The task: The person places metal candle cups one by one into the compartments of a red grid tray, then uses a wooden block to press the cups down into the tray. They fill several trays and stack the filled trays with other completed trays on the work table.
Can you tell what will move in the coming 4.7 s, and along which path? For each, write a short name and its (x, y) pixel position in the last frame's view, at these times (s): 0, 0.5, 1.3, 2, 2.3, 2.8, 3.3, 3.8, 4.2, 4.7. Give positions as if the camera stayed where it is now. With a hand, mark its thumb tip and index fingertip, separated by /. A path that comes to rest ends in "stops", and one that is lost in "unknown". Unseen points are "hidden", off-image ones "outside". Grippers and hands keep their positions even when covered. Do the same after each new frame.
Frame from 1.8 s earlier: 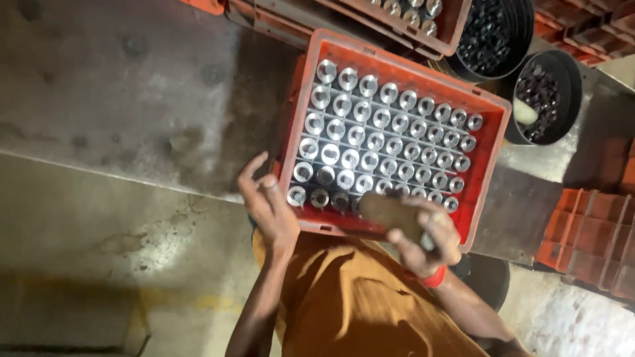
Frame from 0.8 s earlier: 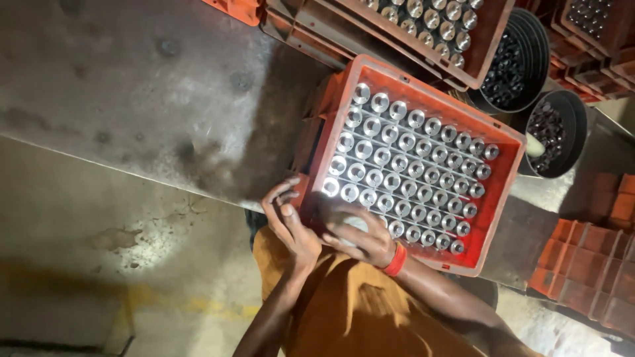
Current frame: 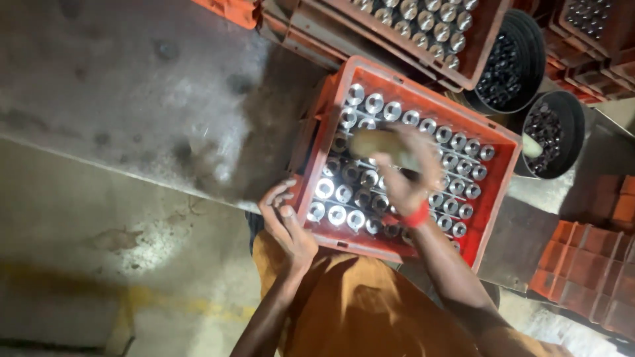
pale cylindrical pressing block: (385, 146) (412, 126) (385, 85) (429, 87) (398, 117) (421, 261) (480, 275) (426, 230) (446, 260) (525, 218)
red grid tray of metal cups: (409, 167) (408, 166) (408, 170) (410, 169) (410, 172) (411, 181) (411, 181) (411, 181) (411, 181) (398, 182)
left hand: (285, 205)/(284, 184) (287, 201)/(285, 183) (286, 201)/(284, 183) (284, 204)/(283, 185) (282, 203)/(281, 184) (267, 196)/(263, 179) (240, 198)/(234, 181) (245, 193)/(241, 178) (255, 185)/(247, 172) (293, 135)/(268, 123)
right hand: (359, 156)/(376, 138) (395, 135)/(422, 112) (366, 89)/(383, 59) (427, 87)/(462, 64) (386, 121)/(408, 97) (408, 269)/(435, 256) (466, 286)/(507, 278) (413, 240)/(430, 222) (433, 262)/(456, 251) (531, 223)/(572, 215)

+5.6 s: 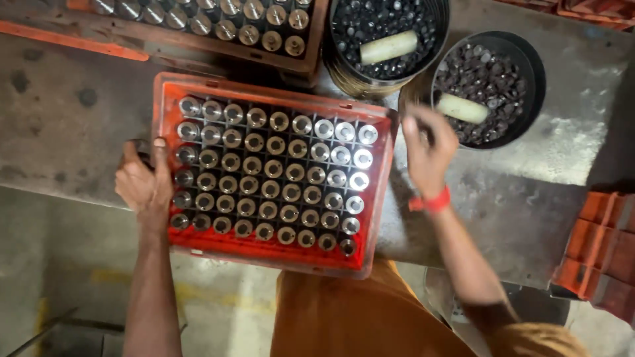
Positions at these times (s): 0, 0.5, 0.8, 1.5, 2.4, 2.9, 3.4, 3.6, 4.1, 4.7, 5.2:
red grid tray of metal cups: (272, 175) (269, 178) (267, 177) (308, 219) (448, 232) (476, 229) stops
shiny metal cup: hidden hidden hidden hidden hidden hidden hidden hidden (405, 167) (405, 183) (409, 169)
shiny metal cup: hidden hidden hidden hidden hidden hidden hidden hidden (431, 176) (450, 199) (431, 177)
left hand: (163, 140)/(139, 144) (161, 140)/(134, 144) (172, 142)/(152, 149) (203, 178)/(197, 198) (375, 215)/(366, 211) (386, 204)/(365, 195) (411, 175)/(403, 157) (411, 169)/(403, 155) (399, 167)/(397, 144) (411, 178)/(405, 167) (399, 195)/(405, 177)
right hand: (409, 121)/(412, 112) (376, 201)/(387, 178) (353, 193)/(352, 183) (388, 261)/(387, 241) (519, 231)/(514, 237) (527, 210)/(552, 205) (416, 177)/(421, 165) (420, 178)/(428, 165) (416, 170)/(421, 164) (439, 181)/(438, 168) (429, 200)/(431, 182)

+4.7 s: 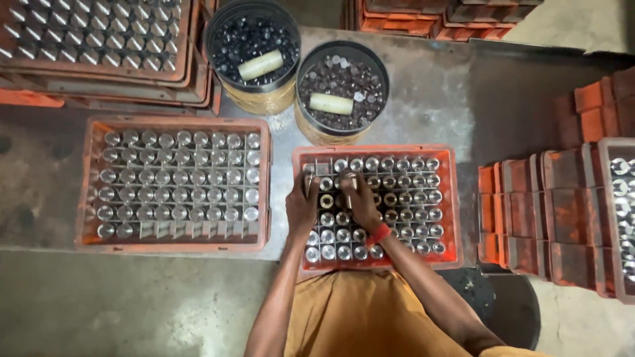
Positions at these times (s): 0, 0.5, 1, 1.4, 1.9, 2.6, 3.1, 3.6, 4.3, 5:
shiny metal cup: (309, 180) (309, 168) stops
shiny metal cup: (348, 186) (325, 168) stops
shiny metal cup: hidden (311, 184) (311, 183) (308, 202) (310, 185) stops
shiny metal cup: hidden (326, 184) (328, 185) (346, 200) (325, 184) stops
shiny metal cup: hidden hidden hidden hidden (310, 204) (313, 225) (311, 202) stops
shiny metal cup: hidden hidden hidden hidden (327, 203) (348, 219) (327, 201) stops
shiny metal cup: hidden hidden hidden hidden hidden hidden (327, 221) (360, 224) (328, 220) (328, 220)
shiny metal cup: hidden hidden hidden hidden hidden hidden hidden hidden (330, 238) (353, 242)
left hand: (315, 176)/(311, 169) (312, 196)/(312, 177) (311, 175)/(299, 165) (314, 200)/(306, 186) (313, 214)/(305, 197) (321, 224)/(312, 207) (314, 236)/(306, 220) (306, 224)/(298, 215) (315, 252)/(306, 234) (318, 245)/(317, 238)
right hand: (338, 173)/(337, 164) (334, 192)/(328, 174) (323, 186)/(324, 180) (336, 200)/(342, 180) (328, 210)/(328, 197) (335, 223)/(338, 206) (331, 227)/(332, 217) (366, 208)/(363, 199) (338, 248)/(338, 237) (343, 253)/(343, 237)

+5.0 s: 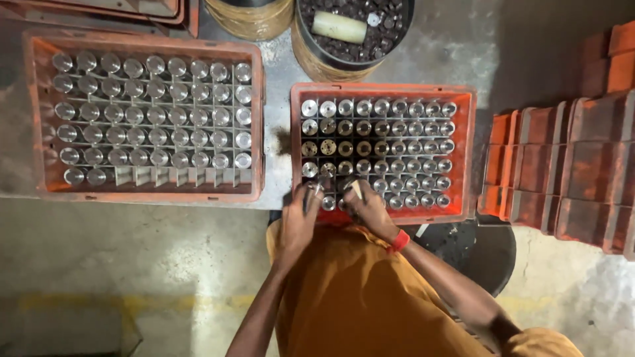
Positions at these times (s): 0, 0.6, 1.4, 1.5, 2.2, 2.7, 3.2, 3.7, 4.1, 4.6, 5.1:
shiny metal cup: (353, 191) (328, 186) (328, 186) (328, 186) hidden hidden hidden hidden hidden hidden hidden
shiny metal cup: hidden hidden hidden hidden (345, 105) (336, 120) (345, 107) stops
shiny metal cup: hidden hidden hidden hidden (362, 107) (397, 126) (363, 107) stops
shiny metal cup: hidden hidden hidden hidden hidden hidden (361, 127) (406, 128) (367, 129) (360, 126) (360, 126)
shiny metal cup: hidden hidden hidden hidden hidden hidden hidden hidden hidden (378, 150) (360, 146)
left hand: (316, 193)/(314, 185) (311, 209)/(312, 204) (318, 220)/(318, 207) (309, 222)/(319, 206) (355, 103)/(342, 88) (329, 96)/(343, 96) (330, 144)/(331, 121) (313, 112)/(313, 106) (334, 151)/(348, 126) (341, 150)/(337, 140) (333, 164)/(345, 150)
right hand: (342, 202)/(342, 185) (334, 213)/(330, 205) (341, 218)/(333, 199) (341, 212)/(332, 197) (349, 107)/(356, 93) (395, 107)/(385, 101) (361, 128)/(364, 115) (421, 116)/(407, 103) (373, 141)/(371, 127) (380, 142)/(377, 137) (367, 165)/(367, 151)

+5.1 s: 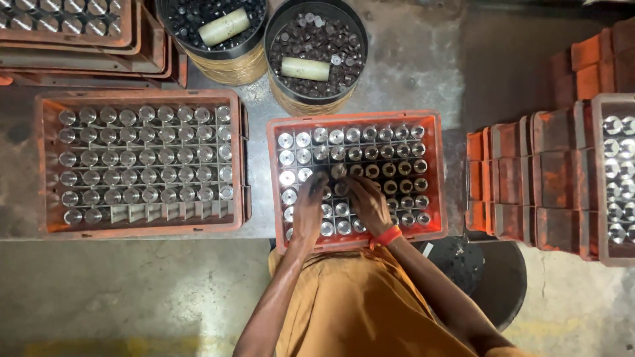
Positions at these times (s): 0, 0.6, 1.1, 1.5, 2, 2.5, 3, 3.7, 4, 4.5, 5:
shiny metal cup: hidden (366, 195) (345, 197) (340, 193) (340, 193) (340, 193) hidden hidden hidden hidden hidden
shiny metal cup: hidden hidden hidden (342, 209) (355, 220) (341, 210) hidden hidden hidden hidden hidden
shiny metal cup: hidden hidden hidden hidden hidden (342, 229) (371, 216) (342, 229) hidden hidden hidden
left hand: (316, 191)/(325, 177) (313, 195)/(310, 182) (321, 208)/(329, 196) (331, 211)/(322, 200) (330, 226)/(323, 205) (318, 236)/(324, 225) (330, 223)/(327, 214) (327, 170)/(325, 159) (356, 140)/(345, 119) (354, 129)/(343, 117) (347, 154)/(352, 134)
right hand: (348, 190)/(347, 177) (380, 182)/(372, 176) (352, 210)/(352, 196) (335, 209)/(335, 206) (347, 220)/(350, 203) (344, 236)/(340, 227) (368, 215)/(365, 215) (376, 157)/(375, 149) (359, 136)/(363, 123) (372, 138)/(375, 127) (375, 151)/(375, 136)

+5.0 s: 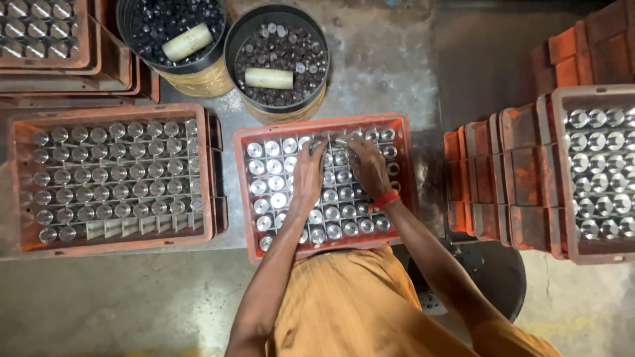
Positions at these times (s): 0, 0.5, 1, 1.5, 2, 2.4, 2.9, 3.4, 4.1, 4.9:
shiny metal cup: hidden hidden hidden (345, 176) (364, 182) (345, 175) stops
shiny metal cup: hidden hidden hidden hidden hidden (347, 193) (378, 192) (347, 194) stops
shiny metal cup: hidden hidden hidden hidden hidden hidden hidden (349, 211) (360, 220) (349, 213)
left hand: (321, 159)/(324, 139) (334, 152)/(322, 147) (328, 172)/(322, 152) (335, 175)/(325, 169) (334, 182)/(329, 169) (328, 199)/(326, 190) (313, 184)/(311, 177) (331, 217)/(326, 208) (338, 227)/(330, 205) (334, 234)/(327, 226)
right hand: (347, 155)/(346, 140) (333, 155)/(340, 149) (345, 172)/(351, 159) (337, 176)/(340, 168) (350, 188)/(355, 175) (346, 200)/(345, 190) (376, 183)/(371, 175) (350, 220)/(351, 208) (355, 223)/(356, 208) (372, 237)/(369, 220)

